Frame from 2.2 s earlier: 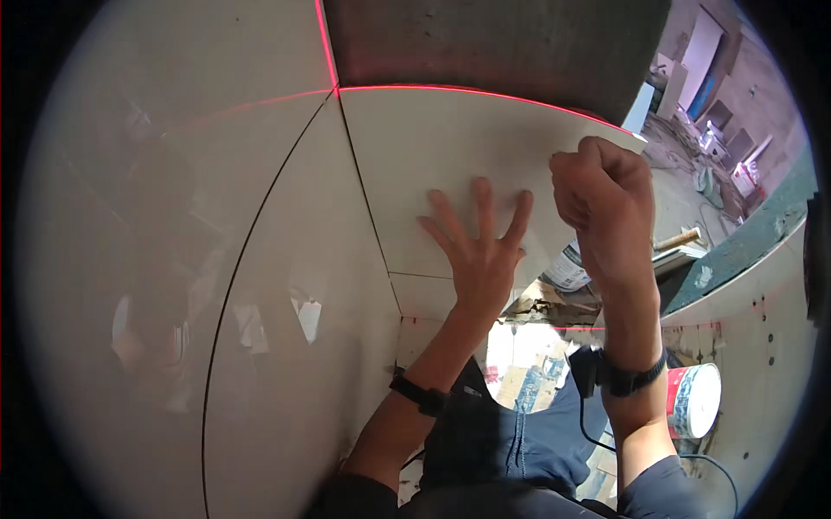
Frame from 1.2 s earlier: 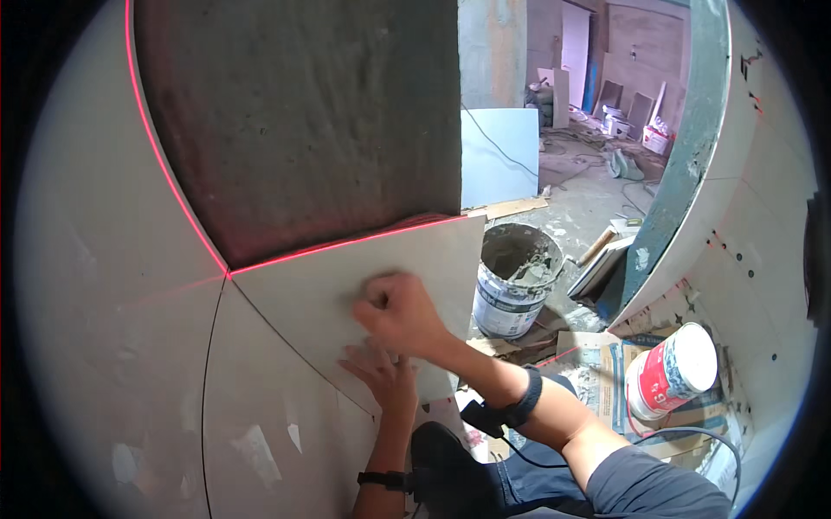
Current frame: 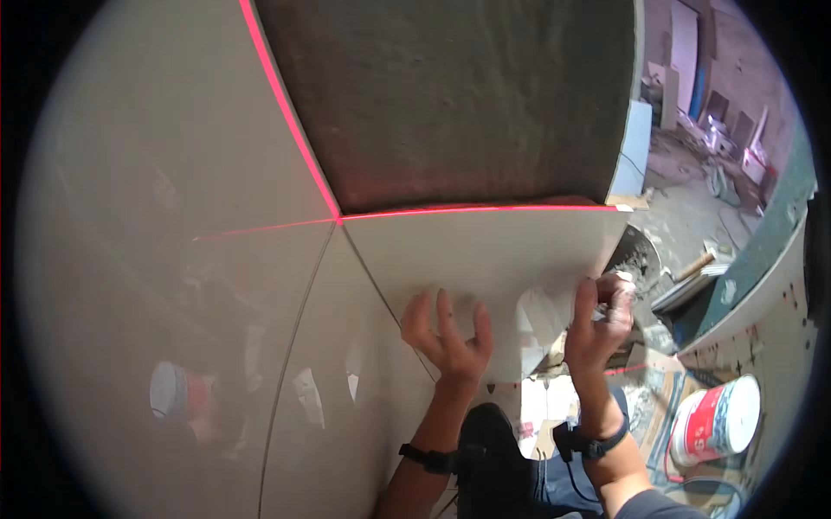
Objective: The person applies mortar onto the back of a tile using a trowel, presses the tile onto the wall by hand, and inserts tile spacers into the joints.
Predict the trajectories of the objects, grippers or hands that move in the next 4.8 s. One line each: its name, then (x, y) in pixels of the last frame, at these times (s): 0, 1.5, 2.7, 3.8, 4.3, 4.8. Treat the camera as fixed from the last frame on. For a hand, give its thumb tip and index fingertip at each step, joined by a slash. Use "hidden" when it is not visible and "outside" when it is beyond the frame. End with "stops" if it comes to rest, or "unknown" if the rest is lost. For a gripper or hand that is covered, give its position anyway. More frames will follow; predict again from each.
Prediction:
large glossy beige wall tile: (480, 285) (478, 281) (457, 279) stops
left hand: (484, 303)/(449, 290) (456, 220)/(451, 231) (490, 263)/(455, 241) (488, 262)/(457, 240) (482, 265)/(457, 243) (478, 268)/(450, 245)
right hand: (578, 284)/(591, 279) (559, 271)/(564, 247) (513, 219)/(521, 253) (483, 218)/(494, 249) (484, 232)/(494, 262) (478, 235)/(493, 268)

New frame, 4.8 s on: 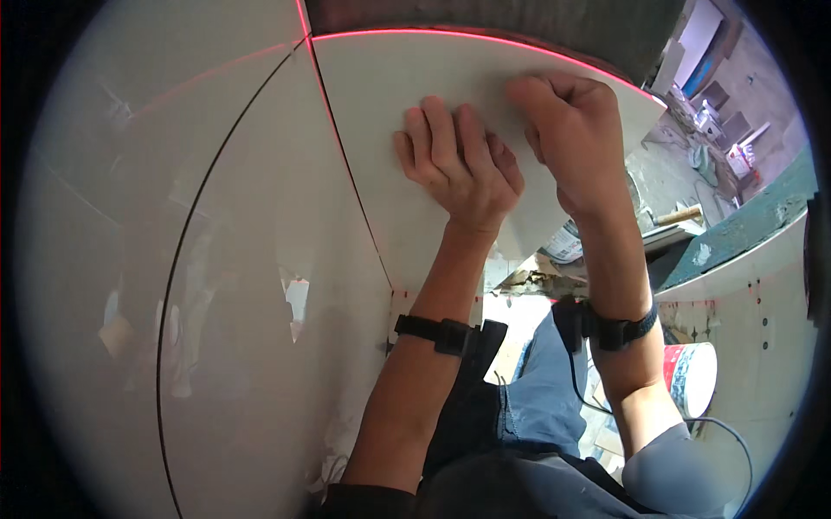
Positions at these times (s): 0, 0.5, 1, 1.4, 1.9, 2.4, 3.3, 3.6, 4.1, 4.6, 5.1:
large glossy beige wall tile: (467, 143) (500, 155) (489, 156) (477, 163) (485, 158) (457, 164) (481, 256) (518, 271) (524, 278) (441, 243) (470, 168)
left hand: (496, 139)/(465, 105) (505, 124)/(464, 120) (462, 133)/(432, 133) (457, 221)/(403, 203) (471, 249)/(456, 241) (456, 253)/(394, 243) (496, 226)/(437, 192) (511, 209)/(471, 174) (510, 223)/(473, 190) (491, 243)/(444, 215) (512, 184)/(491, 124)
right hand: (515, 89)/(529, 133) (505, 119)/(520, 156) (471, 108)/(481, 152) (397, 118)/(415, 158) (379, 218)/(397, 238) (449, 260)/(458, 270) (514, 271)/(518, 271) (515, 273)/(519, 272) (515, 275)/(518, 270) (516, 274)/(517, 270) (520, 260)/(522, 256)

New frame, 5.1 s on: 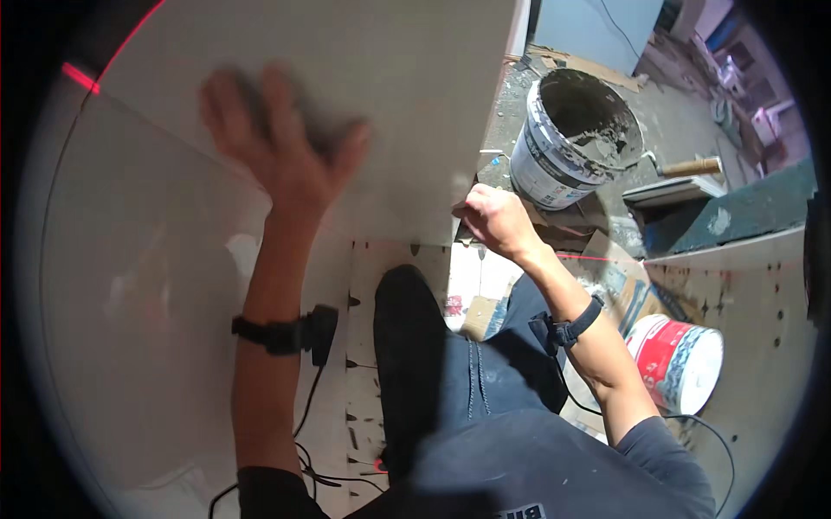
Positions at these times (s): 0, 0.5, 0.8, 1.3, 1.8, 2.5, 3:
large glossy beige wall tile: (344, 110) (375, 100) (372, 100) (369, 93) (417, 89) (362, 101) (338, 117)
left hand: (368, 124)/(272, 65) (464, 100)/(405, 14) (494, 84)/(424, 5) (477, 69)/outside unknown
right hand: (461, 212)/(463, 207) (475, 214)/(471, 206) (474, 212)/(471, 207) (475, 212)/(475, 210) (479, 217)/(476, 211) (467, 222)/(477, 225) (460, 218)/(468, 220)

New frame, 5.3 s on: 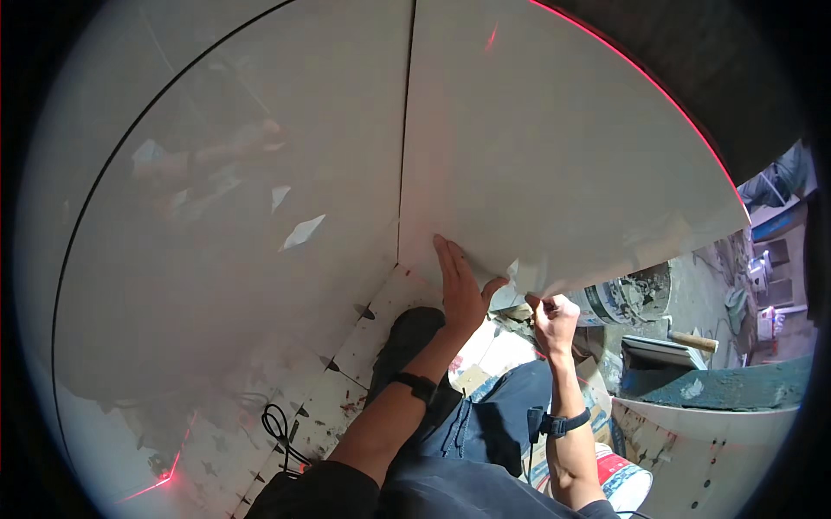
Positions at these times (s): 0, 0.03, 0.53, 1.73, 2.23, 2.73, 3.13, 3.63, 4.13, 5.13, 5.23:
large glossy beige wall tile: (545, 169) (545, 169) (535, 167) (560, 169) (548, 168) (477, 183) (467, 196) (474, 188) (478, 195) (504, 179) (504, 178)
left hand: (507, 279)/(450, 241) (507, 279)/(450, 241) (528, 253)/(481, 209) (465, 252)/(419, 222) (464, 252)/(407, 218) (501, 229)/(464, 193) (624, 125)/(592, 120) (618, 102)/(593, 107) (549, 95)/(517, 70) (524, 42)/outside (521, 41)/outside
right hand: (532, 298)/(540, 303) (532, 298)/(540, 303) (531, 299)/(539, 302) (541, 299)/(544, 296) (535, 298)/(538, 297) (523, 301)/(525, 298) (520, 299)/(520, 297) (522, 301)/(526, 300) (527, 302)/(528, 301) (531, 296)/(538, 301) (527, 296)/(533, 296)

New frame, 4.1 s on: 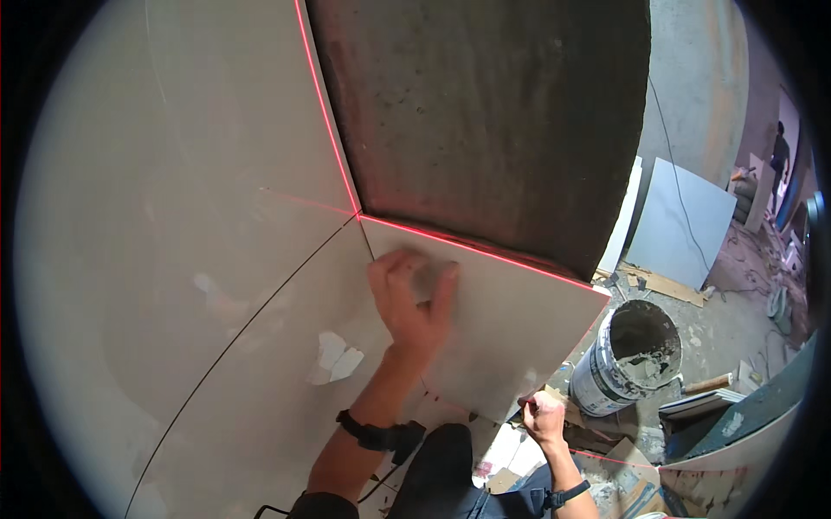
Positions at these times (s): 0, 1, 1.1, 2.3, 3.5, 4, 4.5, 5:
large glossy beige wall tile: (474, 324) (492, 307) (492, 307) (487, 311) (476, 346) stops
left hand: (450, 264)/(421, 259) (425, 238)/(383, 206) (423, 238)/(382, 205) (413, 235)/(382, 203) outside (395, 516)/(391, 514) (397, 468)/(395, 471) (437, 438)/(434, 433)
right hand: (526, 402)/(527, 401) (530, 397)/(537, 399) (527, 397)/(531, 397) (523, 415)/(526, 412) (610, 453)/(616, 460) (599, 514)/(604, 513) outside outside

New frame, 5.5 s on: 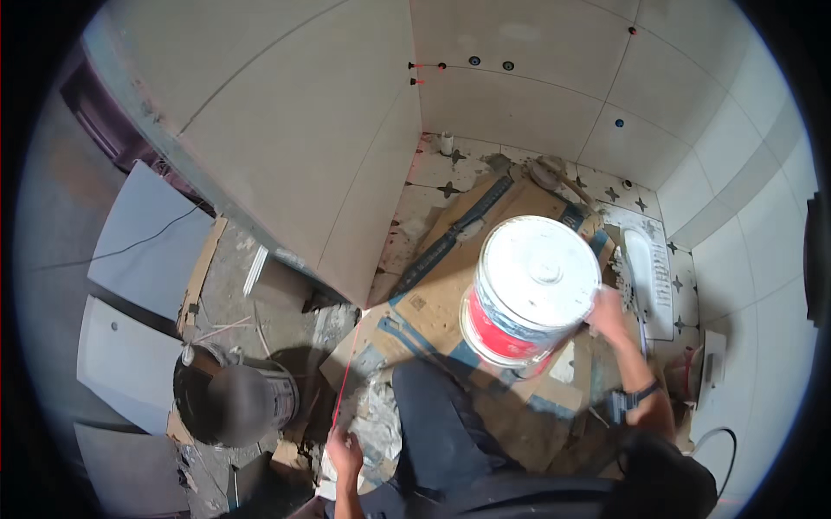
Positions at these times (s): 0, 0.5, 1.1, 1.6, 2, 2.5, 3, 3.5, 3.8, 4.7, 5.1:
small clear plastic bag of tile spacers: hidden (399, 240) (410, 244) (409, 262) (402, 302) (394, 316) (387, 318) (383, 322) (381, 324) (376, 332) (366, 358)
left hand: (351, 436)/(348, 435) (399, 237)/(391, 234) (402, 244)/(397, 241) (400, 270)/(396, 268) (392, 307)/(389, 306) (383, 323)/(379, 318) (378, 324)/(374, 326) (374, 329)/(370, 327) (370, 330)/(367, 329) (367, 334)/(363, 338) (357, 366)/(352, 360)
right hand: (591, 296)/(586, 301) (545, 405)/(543, 405) (426, 213)/(427, 211) (419, 224)/(421, 217) (429, 213)/(430, 213) (416, 227)/(422, 229) (426, 229)/(428, 230) (418, 245)/(419, 240) (424, 247)/(428, 244) (407, 226)/(413, 227) (408, 235)/(411, 234)

